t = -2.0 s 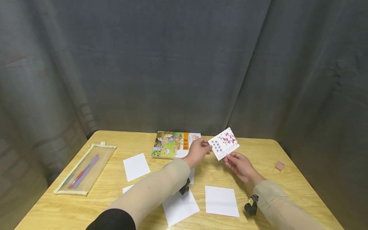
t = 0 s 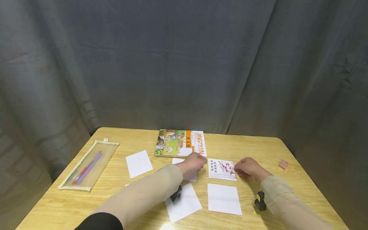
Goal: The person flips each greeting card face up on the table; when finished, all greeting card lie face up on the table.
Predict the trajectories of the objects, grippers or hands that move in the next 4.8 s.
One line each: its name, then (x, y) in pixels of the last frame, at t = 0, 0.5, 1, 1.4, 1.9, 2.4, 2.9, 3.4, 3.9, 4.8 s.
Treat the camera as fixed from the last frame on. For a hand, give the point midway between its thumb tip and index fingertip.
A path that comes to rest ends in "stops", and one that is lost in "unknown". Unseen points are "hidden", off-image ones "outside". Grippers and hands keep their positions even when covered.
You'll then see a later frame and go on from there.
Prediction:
sunflower greeting card: (184, 170) (184, 170) (184, 170) (184, 169) (183, 167) (190, 159) (189, 157) (187, 157) (184, 166) (186, 169)
left hand: (209, 163) (188, 168) (189, 179) (188, 178) (187, 174) (177, 163) (179, 158) (178, 157) (176, 161) (180, 178)
right hand: (239, 170) (211, 166) (200, 170) (201, 167) (198, 166) (206, 159) (205, 158) (203, 162) (201, 171) (202, 172)

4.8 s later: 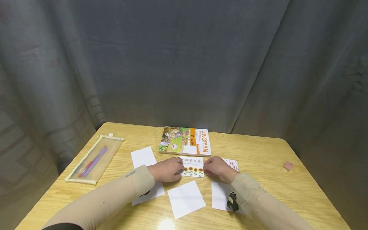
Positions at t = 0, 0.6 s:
left hand: (184, 175) (170, 155)
right hand: (206, 170) (199, 148)

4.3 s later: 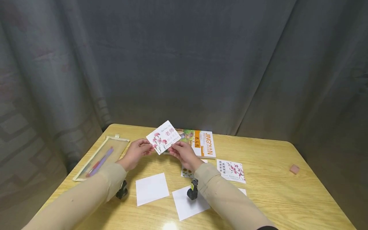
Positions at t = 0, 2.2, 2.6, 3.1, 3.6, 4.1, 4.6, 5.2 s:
pink carnation greeting card: (164, 137) (148, 160) stops
sunflower greeting card: (152, 188) (152, 188) (152, 188) (152, 188) (152, 186) (154, 182) (164, 170) (164, 161)
left hand: (152, 146) (142, 157) (162, 188) (160, 199) (161, 197) (159, 190) (152, 176) (151, 169)
right hand: (173, 146) (164, 160) (169, 172) (166, 177) (165, 175) (166, 174) (177, 161) (178, 157)

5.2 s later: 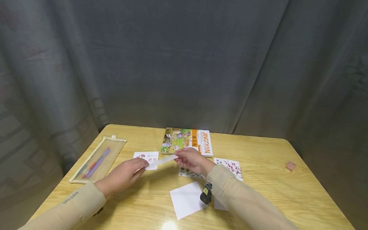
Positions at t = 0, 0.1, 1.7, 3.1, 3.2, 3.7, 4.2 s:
sunflower greeting card: (161, 161) (161, 157) (148, 186) stops
sunflower greeting card: (188, 200) (188, 200) (188, 200) (189, 198) (189, 197) (190, 194) (194, 175)
left hand: (148, 169) (146, 168) (139, 181) (186, 219) (186, 220) (186, 207) (181, 182)
right hand: (176, 157) (176, 158) (165, 185) (204, 193) (204, 193) (203, 187) (207, 173)

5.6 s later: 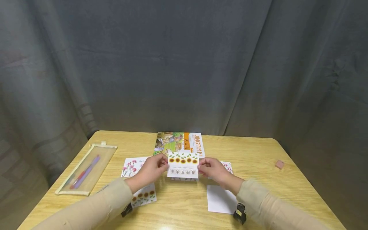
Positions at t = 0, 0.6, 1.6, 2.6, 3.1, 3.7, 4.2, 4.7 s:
sunflower greeting card: (183, 165) (178, 183) (180, 153) (179, 183) (181, 195) stops
left hand: (169, 167) (175, 173) (170, 163) (167, 185) (169, 199) (172, 188) (207, 196) (224, 224)
right hand: (200, 169) (194, 179) (193, 166) (196, 186) (197, 199) (203, 189) (235, 183) (242, 191)

